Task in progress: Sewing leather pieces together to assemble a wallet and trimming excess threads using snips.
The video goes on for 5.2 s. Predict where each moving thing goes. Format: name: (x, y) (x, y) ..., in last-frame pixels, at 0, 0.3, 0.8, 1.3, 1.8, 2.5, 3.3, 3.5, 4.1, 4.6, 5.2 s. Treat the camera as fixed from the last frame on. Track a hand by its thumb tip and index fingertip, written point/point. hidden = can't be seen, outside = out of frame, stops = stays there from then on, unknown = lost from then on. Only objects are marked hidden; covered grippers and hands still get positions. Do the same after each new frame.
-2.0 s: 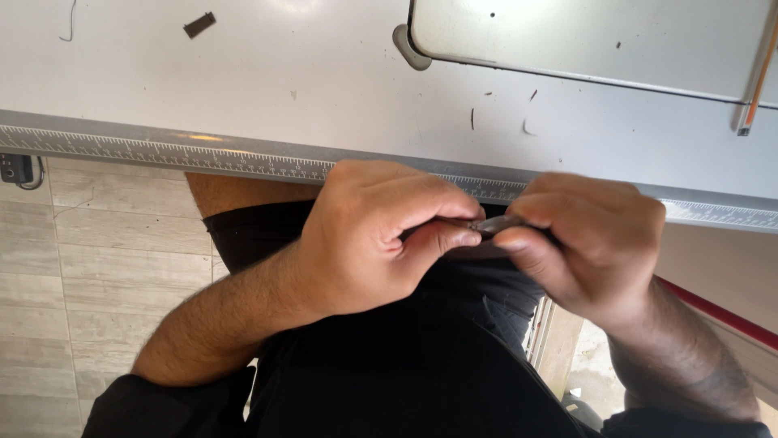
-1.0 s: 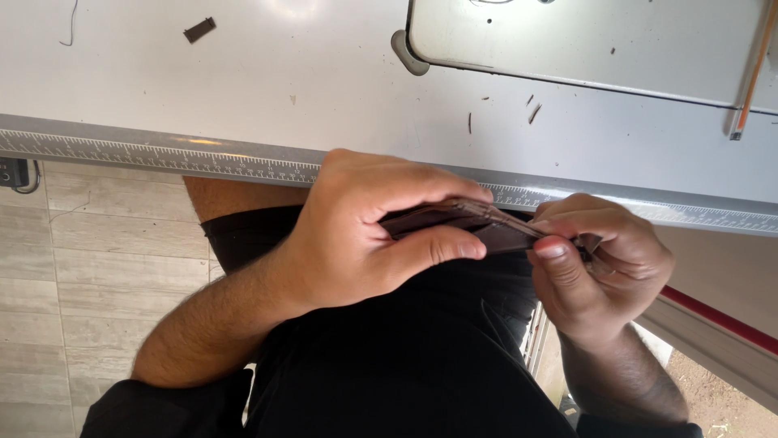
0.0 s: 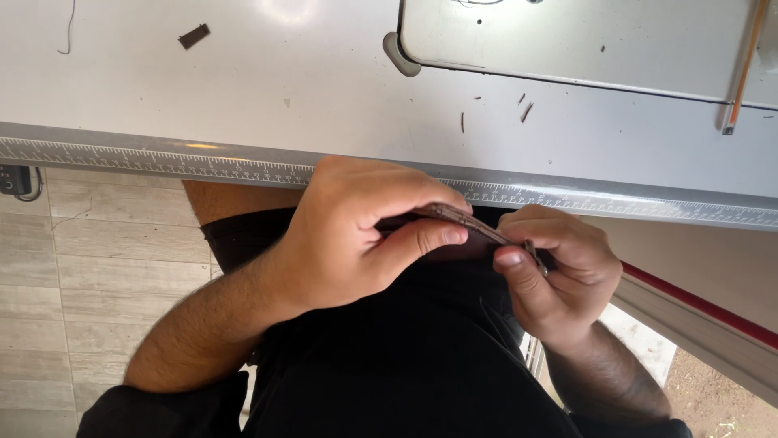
brown leather wallet: (452, 229) (440, 241) (378, 266) (422, 308) (426, 304) (428, 304) (424, 297) (425, 298) (421, 285) (416, 273) (423, 270)
metal thread snips: (537, 258) (534, 237) (568, 233) (537, 285) (519, 295) (523, 298) (523, 291) (518, 293) (543, 269) (486, 280) (483, 274)
left hand: (474, 235)/(468, 218) (461, 257)/(453, 248) (433, 333)/(449, 302) (432, 323)/(432, 286) (434, 318)/(434, 287) (439, 319)/(437, 283) (435, 314)/(438, 286) (438, 314)/(440, 285) (431, 303)/(434, 281) (447, 308)/(446, 286) (457, 304)/(435, 287)
right hand: (500, 252)/(503, 244) (497, 239)/(497, 238) (554, 245)/(518, 235) (555, 307)/(495, 268) (511, 314)/(499, 285) (505, 318)/(498, 296) (514, 307)/(508, 285) (503, 312)/(500, 287) (538, 285)/(510, 263) (458, 305)/(470, 259) (462, 296)/(467, 263)

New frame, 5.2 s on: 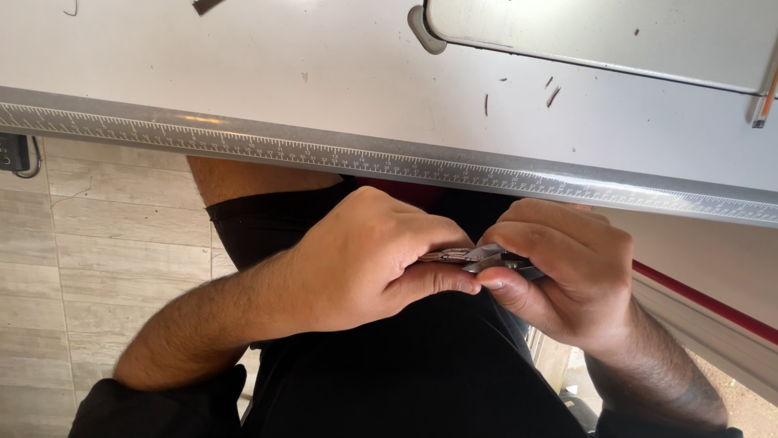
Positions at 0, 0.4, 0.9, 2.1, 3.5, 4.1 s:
brown leather wallet: (445, 255) (447, 257) (448, 256) (452, 258) (461, 279) (452, 257)
metal thread snips: (508, 260) (510, 261) (510, 260) (512, 261) (582, 270) (552, 234)
left hand: (481, 291)/(456, 274) (486, 291)/(467, 272) (484, 288)/(465, 270) (490, 292)/(460, 274) (473, 296)/(466, 256) (437, 248)/(462, 235)
right hand: (488, 282)/(490, 249) (487, 284)/(501, 253) (487, 279)/(498, 254) (488, 285)/(498, 252) (546, 294)/(544, 261) (511, 232)/(509, 225)

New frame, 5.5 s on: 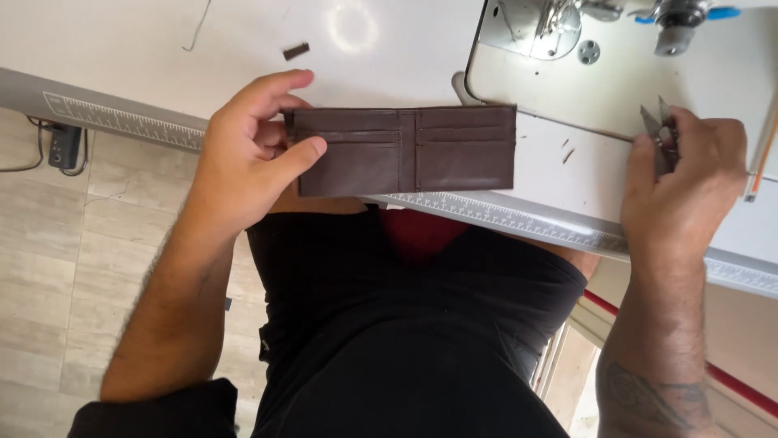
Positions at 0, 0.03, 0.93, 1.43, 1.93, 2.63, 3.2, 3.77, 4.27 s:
brown leather wallet: (407, 150) (405, 147) (443, 121) (449, 191) (469, 197) (464, 136) (474, 143) (471, 142) (472, 132)
left hand: (322, 144)/(314, 83) (317, 139)/(305, 76) (458, 165)/(473, 74) (475, 184)/(510, 108) (430, 252)/(494, 169) (444, 204)/(422, 72) (451, 198)/(522, 91) (447, 188)/(516, 92) (470, 172)/(509, 63)
right hand: (646, 136)/(673, 109) (645, 137)/(676, 105) (433, 195)/(449, 157) (502, 194)/(552, 142) (540, 157)/(550, 146) (505, 154)/(505, 153) (532, 117)/(545, 95) (584, 87)/(603, 98) (634, 53)/(652, 48)

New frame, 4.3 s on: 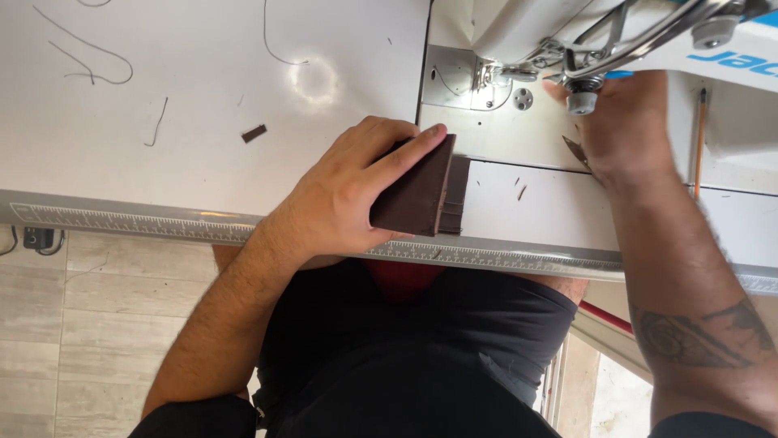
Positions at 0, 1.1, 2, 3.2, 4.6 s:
brown leather wallet: (419, 189) (427, 166) (437, 169) (431, 165) (367, 147)
left hand: (427, 222)/(438, 129) (426, 197)/(430, 98) (433, 186)/(463, 112) (436, 194)/(447, 105) (331, 165)/(232, 50)
right hand: (560, 89)/(573, 84) (502, 185)/(506, 181) (469, 204)/(491, 190) (483, 192)/(489, 186) (474, 151)/(478, 172)

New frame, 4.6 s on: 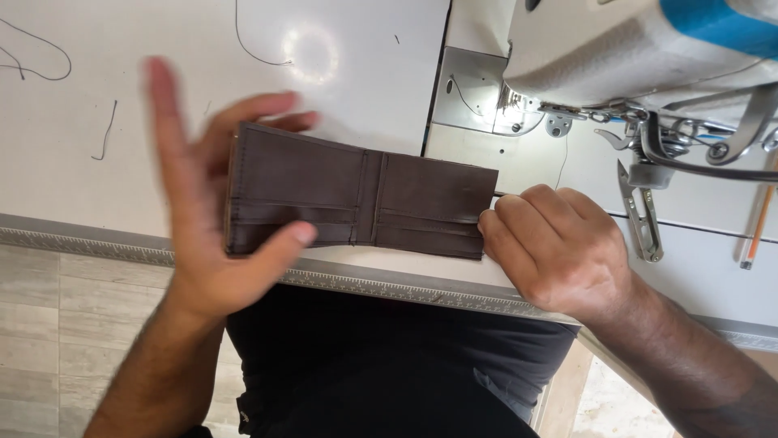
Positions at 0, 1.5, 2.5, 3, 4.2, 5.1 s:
brown leather wallet: (362, 195) (368, 180) (366, 197) (354, 197) (353, 195) (362, 208)
left hand: (316, 213)/(181, 72) (464, 209)/(456, 217) (467, 222)/(454, 244) (465, 208)/(469, 204) (459, 173)/(468, 190) (281, 241)/(303, 131)
right hand: (497, 202)/(499, 225) (507, 250)/(497, 236) (489, 256)/(487, 224) (487, 256)/(487, 222) (488, 256)/(489, 217) (488, 263)/(494, 241)

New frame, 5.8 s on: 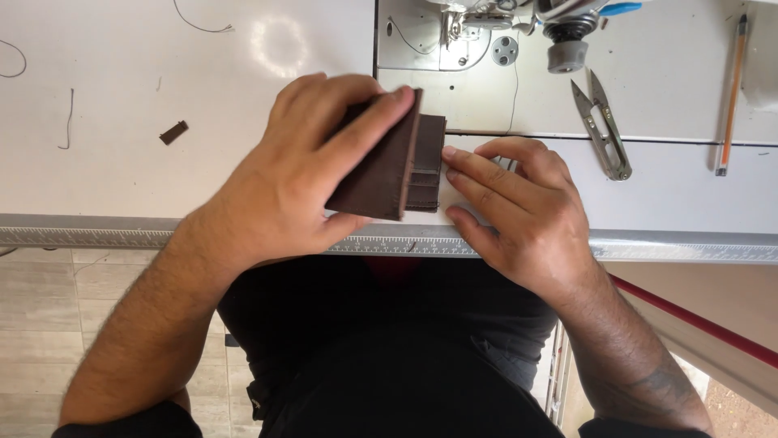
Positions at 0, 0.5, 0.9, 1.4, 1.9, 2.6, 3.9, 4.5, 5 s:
brown leather wallet: (387, 156) (385, 162) (385, 169) (387, 168) (381, 161) (385, 86) (388, 88) (386, 84) (383, 56)
left hand: (382, 208)/(399, 95) (397, 191)/(402, 109) (396, 190)/(407, 115) (389, 214)/(408, 105) (371, 225)/(391, 94) (379, 160)/outside (379, 166)/outside (383, 164)/outside (383, 144)/outside
right hand: (445, 194)/(449, 169) (452, 197)/(457, 181) (450, 194)/(460, 162) (442, 215)/(441, 181) (442, 212)/(432, 179) (434, 190)/(451, 112) (460, 162)/(455, 139) (440, 175)/(439, 135) (441, 157)/(440, 116)

